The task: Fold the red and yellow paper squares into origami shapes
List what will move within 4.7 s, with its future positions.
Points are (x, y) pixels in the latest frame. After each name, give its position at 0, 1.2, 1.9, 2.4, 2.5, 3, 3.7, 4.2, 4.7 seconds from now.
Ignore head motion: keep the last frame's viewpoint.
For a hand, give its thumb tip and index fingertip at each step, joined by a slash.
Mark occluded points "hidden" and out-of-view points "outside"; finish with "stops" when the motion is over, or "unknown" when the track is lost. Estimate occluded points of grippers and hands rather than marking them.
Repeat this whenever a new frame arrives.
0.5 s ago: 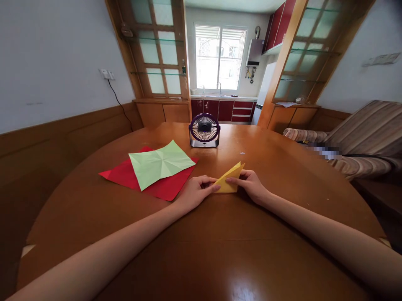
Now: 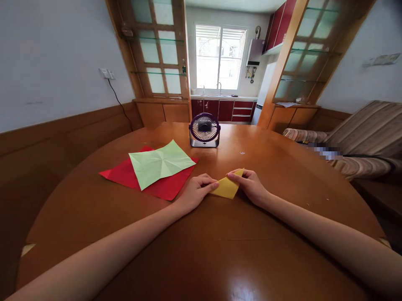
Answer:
folded yellow paper: (227, 186) (216, 186) (214, 189) (214, 189) (216, 187) stops
left hand: (220, 184)/(222, 188) (220, 185)/(214, 174) (220, 183)/(217, 180) (218, 182)/(214, 178) (219, 187)/(216, 178) (214, 181)/(202, 163) (224, 199)/(221, 180) (229, 214)/(223, 181) (230, 218)/(231, 187)
right hand: (229, 176)/(228, 178) (224, 183)/(223, 181) (223, 184)/(223, 186) (226, 183)/(226, 187) (228, 183)/(228, 187) (227, 182)/(228, 187) (225, 183)/(225, 184) (227, 183)/(227, 186) (231, 181)/(229, 183)

